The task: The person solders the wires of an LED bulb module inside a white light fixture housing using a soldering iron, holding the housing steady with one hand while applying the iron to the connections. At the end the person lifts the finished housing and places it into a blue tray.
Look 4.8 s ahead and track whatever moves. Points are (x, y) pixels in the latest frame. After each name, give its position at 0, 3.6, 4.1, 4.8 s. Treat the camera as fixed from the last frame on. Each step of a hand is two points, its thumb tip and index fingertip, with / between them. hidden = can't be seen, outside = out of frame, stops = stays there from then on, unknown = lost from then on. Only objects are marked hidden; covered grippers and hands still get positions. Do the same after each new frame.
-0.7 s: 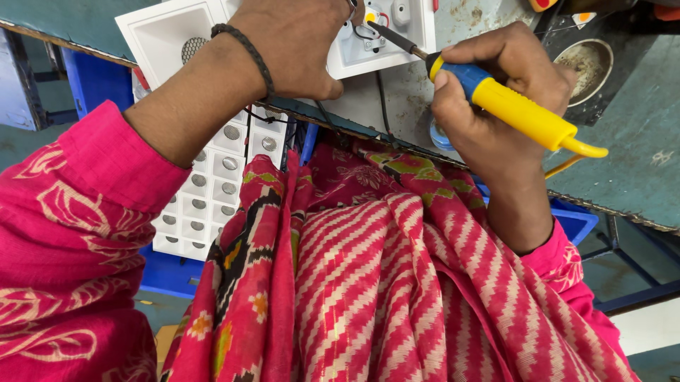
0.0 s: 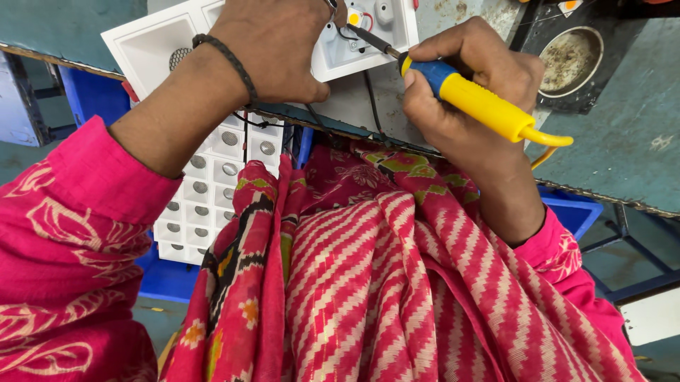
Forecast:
yellow and blue soldering iron: (442, 80) (428, 74) (442, 72) (562, 110)
white three-compartment light housing: (263, 42) hidden hidden (243, 32)
right hand: (415, 70)/(428, 61) (415, 81)/(408, 62) (422, 84)/(424, 65) (550, 100)/(565, 86)

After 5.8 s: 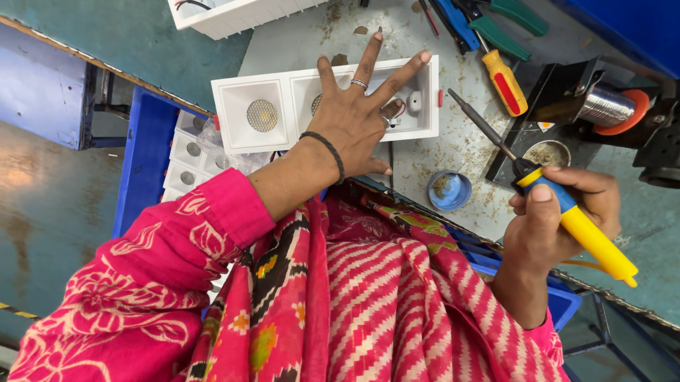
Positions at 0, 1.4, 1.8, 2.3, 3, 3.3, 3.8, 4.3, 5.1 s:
yellow and blue soldering iron: (550, 195) (577, 198) (579, 196) (570, 196) (563, 200) (566, 199) (566, 196) (564, 195) (499, 170)
white three-compartment light housing: (327, 105) (329, 99) (330, 104) (331, 103) (326, 96) (327, 90) (326, 86) (324, 86) (323, 93)
left hand: (382, 169)/(378, 119) (368, 145)/(371, 102) (371, 148)/(378, 99) (401, 157)/(381, 103) (390, 152)/(372, 99) (382, 148)/(369, 88) (368, 135)/(369, 90) (365, 128)/(369, 91) (369, 134)/(371, 98)
right hand: (549, 185)/(558, 176) (582, 189)/(585, 182) (578, 190)/(585, 181) (573, 191)/(580, 180) (565, 192)/(573, 184) (566, 192)/(575, 183) (566, 191)/(574, 182) (565, 189)/(573, 181) (484, 159)/(494, 152)

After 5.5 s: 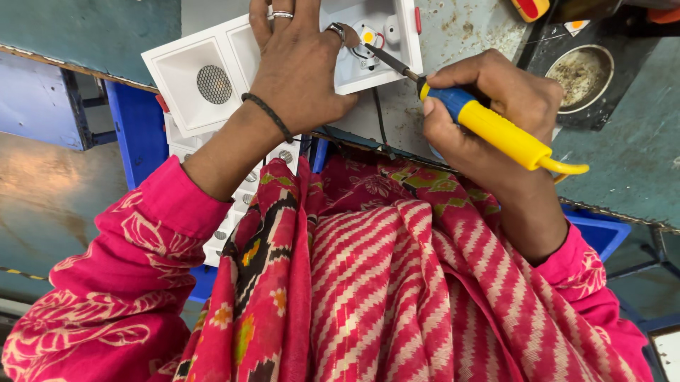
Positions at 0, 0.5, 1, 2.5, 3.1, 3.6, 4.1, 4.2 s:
yellow and blue soldering iron: (455, 101) (440, 96) (436, 89) (460, 73) (455, 70) (441, 82) (544, 116) (559, 142)
left hand: (346, 93)/(343, 45) (351, 92)/(347, 38) (351, 89)/(347, 40) (357, 88)/(350, 41) (364, 93)/(351, 51) (360, 93)/(351, 46) (356, 96)/(353, 52) (352, 98)/(351, 53)
right hand: (434, 99)/(444, 86) (420, 91)/(432, 80) (418, 84)/(433, 73) (438, 69)/(450, 59) (432, 66)/(445, 59) (418, 76)/(429, 67) (509, 102)/(525, 93) (534, 131)/(552, 120)

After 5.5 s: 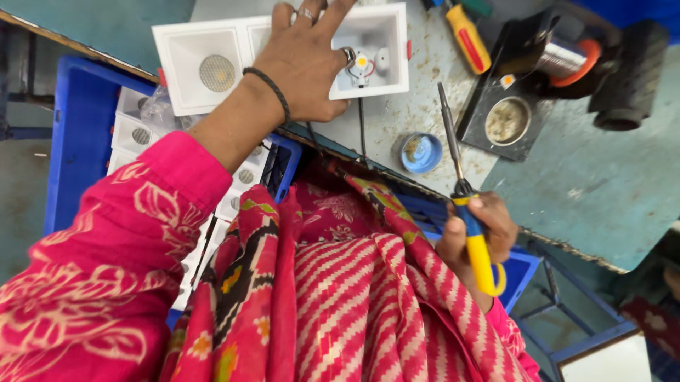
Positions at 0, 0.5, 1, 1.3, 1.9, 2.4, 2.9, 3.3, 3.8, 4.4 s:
yellow and blue soldering iron: (466, 212) (473, 133) (449, 99) (449, 85) (456, 77) (475, 66) (479, 58) (488, 65) (454, 71) (483, 91)
white three-compartment light housing: (284, 59) (263, 68) (270, 68) (281, 64) (291, 65) (296, 65) (297, 63) (294, 64) (284, 68) (277, 73)
left hand: (340, 103)/(337, 65) (333, 103)/(323, 74) (336, 108)/(331, 72) (342, 104)/(338, 71) (353, 103)/(342, 76) (355, 102)/(343, 79) (357, 100)/(344, 79) (355, 102)/(343, 81) (346, 110)/(334, 84) (344, 113)/(328, 87)
right hand: (457, 219)/(485, 202) (456, 131)/(467, 119) (438, 99)/(440, 88) (439, 86)/(441, 75) (444, 76)/(443, 65) (458, 59)/(461, 50) (466, 49)/(464, 43) (476, 55)/(476, 46) (439, 65)/(438, 58) (470, 83)/(473, 74)

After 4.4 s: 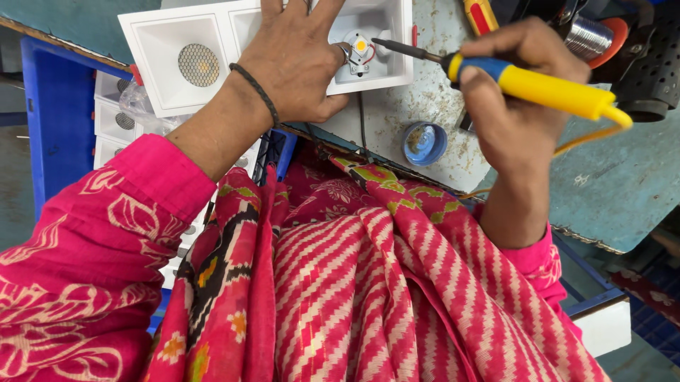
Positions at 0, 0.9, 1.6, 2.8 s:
yellow and blue soldering iron: (484, 73) (525, 199) (562, 131) hidden
white three-compartment light housing: (270, 53) (256, 39) (285, 52) (103, 355)
left hand: (341, 93)/(324, 66) (319, 82)/(323, 27) (307, 94)/outside (145, 335)/(49, 373)
right hand: (471, 64)/(474, 54) (521, 196)/(543, 187) (563, 111)/(615, 106) (357, 141)/(356, 126)

